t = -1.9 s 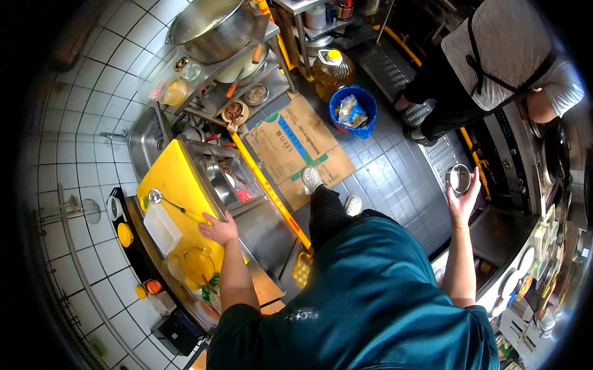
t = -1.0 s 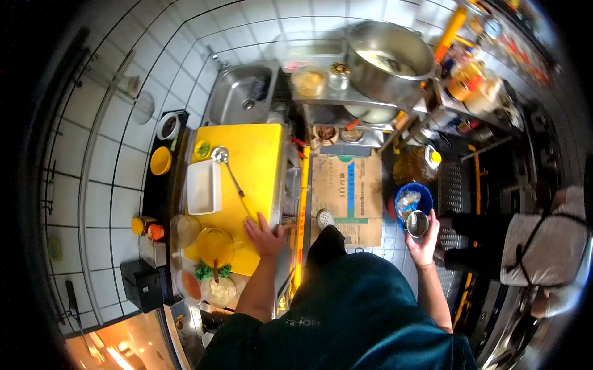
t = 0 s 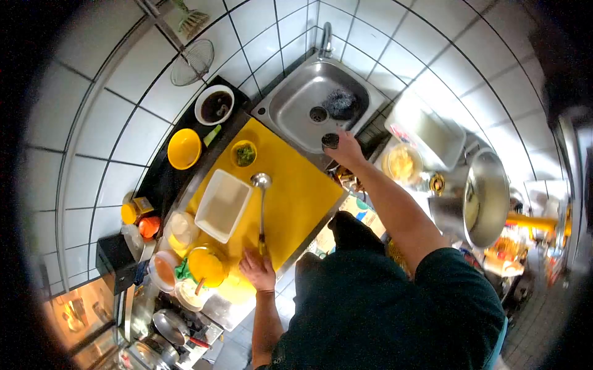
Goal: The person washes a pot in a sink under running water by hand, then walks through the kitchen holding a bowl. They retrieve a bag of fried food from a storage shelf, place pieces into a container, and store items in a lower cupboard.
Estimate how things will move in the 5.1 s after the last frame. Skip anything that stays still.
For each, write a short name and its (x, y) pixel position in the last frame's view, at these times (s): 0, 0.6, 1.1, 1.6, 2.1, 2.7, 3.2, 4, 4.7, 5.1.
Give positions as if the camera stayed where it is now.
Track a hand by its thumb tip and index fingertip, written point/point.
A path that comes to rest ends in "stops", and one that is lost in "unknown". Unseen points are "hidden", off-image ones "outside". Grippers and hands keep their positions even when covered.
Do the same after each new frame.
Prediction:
round metal drain strainer: (331, 141) (289, 118) stops
dark steel wool scrubber: (341, 104) (341, 104) (341, 104) (331, 110) (320, 117) stops
right hand: (326, 150)/(338, 127) (308, 86)/(320, 76) (322, 63)/(329, 55) (313, 113)/(317, 103) (323, 115)/(321, 107) (324, 118)/(321, 116) (320, 123)/(319, 123) (317, 120)/(318, 120) (323, 124)/(323, 119) (318, 119)/(321, 119)

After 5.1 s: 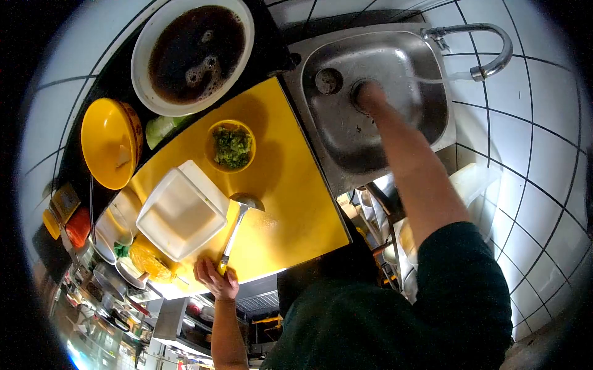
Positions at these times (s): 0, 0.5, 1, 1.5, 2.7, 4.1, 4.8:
round metal drain strainer: (328, 80) (328, 80) (328, 80) (328, 80) (367, 92) (368, 98) (368, 98)
dark steel wool scrubber: (362, 93) (362, 94) (405, 84) (402, 104) stops
left hand: (229, 271)/(207, 258) (229, 270)/(207, 259) (229, 272)/(207, 259) (229, 271)/(206, 259) (229, 271)/(207, 258) (228, 271)/(207, 260) (192, 265)/(180, 263)
right hand: (361, 97)/(365, 98) (363, 92)/(365, 93) (412, 84)/(407, 85) (398, 58)/(389, 56) (359, 100)/(365, 79) (403, 81)/(406, 80) (347, 175)/(360, 143)

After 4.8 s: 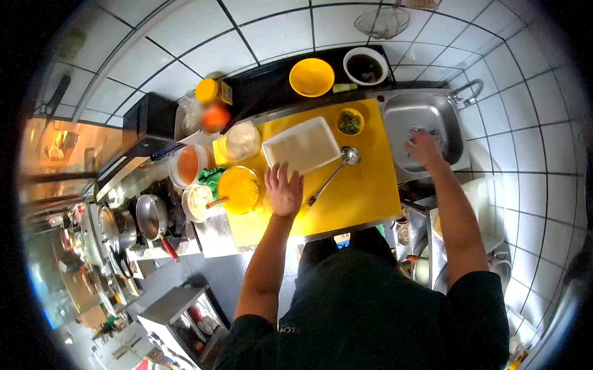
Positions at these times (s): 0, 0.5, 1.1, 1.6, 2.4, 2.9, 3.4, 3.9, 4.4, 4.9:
clear jug of yellow liquid with a brush: (238, 190) (238, 190) (238, 190) (240, 187) (239, 207) (213, 240) (207, 236) stops
left hand: (300, 178)/(295, 170) (310, 202)/(303, 189) (258, 237)/(246, 231) (258, 207)/(261, 212) (257, 228)/(259, 231) (230, 255)/(234, 258) (224, 245)/(229, 247) (227, 245)/(219, 247) (282, 223)/(274, 213) (313, 230)/(312, 221)
right hand: (407, 146)/(413, 133) (408, 177)/(415, 166) (383, 213)/(390, 196) (398, 208)/(405, 194) (400, 208)/(407, 193) (387, 201)/(392, 185) (386, 205)/(392, 187) (380, 222)/(383, 207) (392, 247)/(399, 238) (429, 259)/(431, 258)

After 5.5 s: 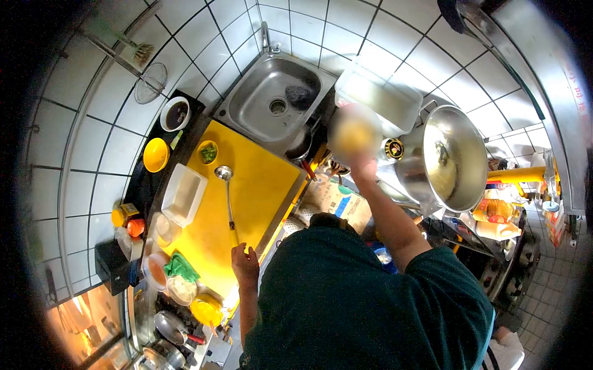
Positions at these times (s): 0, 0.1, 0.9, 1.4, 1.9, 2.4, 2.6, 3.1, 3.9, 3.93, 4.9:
clear plastic bowl of yellow food pieces: (355, 134) (353, 134) (243, 158) (238, 121) (246, 104) (248, 97) (248, 93) (250, 86) (259, 91) stops
left hand: (250, 248)/(245, 245) (249, 248)/(244, 245) (233, 173)/(228, 160) (237, 130)/(224, 123) (250, 104)/(234, 94) (253, 98)/(235, 88) (255, 97)/(237, 86) (258, 94)/(240, 75) (268, 93)/(251, 76) (268, 93)/(252, 76) (253, 97)/(245, 98)
right hand: (351, 156)/(358, 150) (350, 155)/(355, 153) (257, 182)/(261, 169) (237, 113)/(237, 108) (249, 97)/(246, 99) (252, 90)/(248, 94) (253, 86)/(248, 90) (256, 80)/(249, 82) (266, 97)/(258, 94) (265, 98)/(258, 95) (282, 60)/(279, 57)

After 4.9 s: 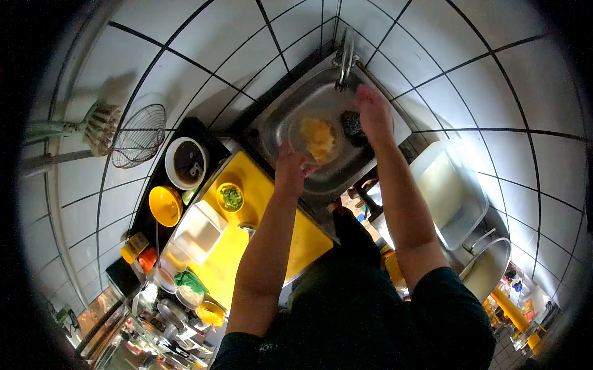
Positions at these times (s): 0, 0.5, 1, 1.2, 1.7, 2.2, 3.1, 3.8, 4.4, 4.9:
clear plastic bowl of yellow food pieces: (315, 138) (331, 118) (333, 121) (332, 123) (334, 120) (330, 131) (327, 129) (243, 286) (230, 329) (247, 342)
left hand: (302, 153)/(290, 136) (318, 128)/(305, 119) (325, 123)/(313, 116) (327, 122)/(311, 117) (325, 131)/(316, 117) (321, 144)/(314, 128) (316, 143)/(311, 128) (242, 301)/(230, 281) (236, 339)/(229, 331) (253, 353)/(248, 344)
right hand: (358, 101)/(354, 89) (346, 86)/(344, 79) (323, 103)/(322, 109) (319, 108)/(319, 112) (343, 88)/(345, 91) (348, 70)/(344, 74) (363, 64)/(359, 62) (313, 197)/(321, 177) (253, 255)/(253, 249) (248, 300)/(243, 293)

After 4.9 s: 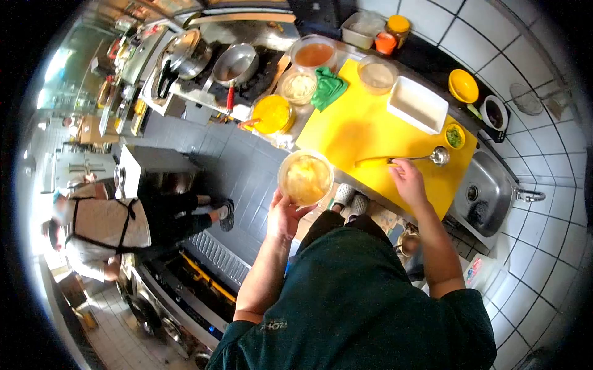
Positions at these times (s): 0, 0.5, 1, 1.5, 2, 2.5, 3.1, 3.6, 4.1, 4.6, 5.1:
clear plastic bowl of yellow food pieces: (306, 178) (264, 206) (213, 219) (194, 209) (165, 194) (144, 182) (123, 177) (116, 165) (113, 156) (109, 141) (103, 135)
left hand: (292, 192)/(293, 180) (254, 225)/(253, 211) (204, 230)/(206, 221) (188, 221)/(189, 212) (164, 206)/(163, 199) (144, 191)/(144, 188) (123, 182)/(124, 182) (114, 169)/(116, 171) (111, 159)/(113, 162) (108, 146)/(109, 147) (102, 138)/(103, 140)
right hand: (391, 170)/(395, 162) (335, 210)/(336, 196) (273, 220)/(277, 209) (215, 210)/(213, 201) (85, 182)/(74, 187) (76, 156)/(69, 159) (117, 150)/(119, 151) (115, 153)/(121, 155) (112, 149)/(116, 151) (108, 135)/(112, 136) (108, 118)/(112, 120)

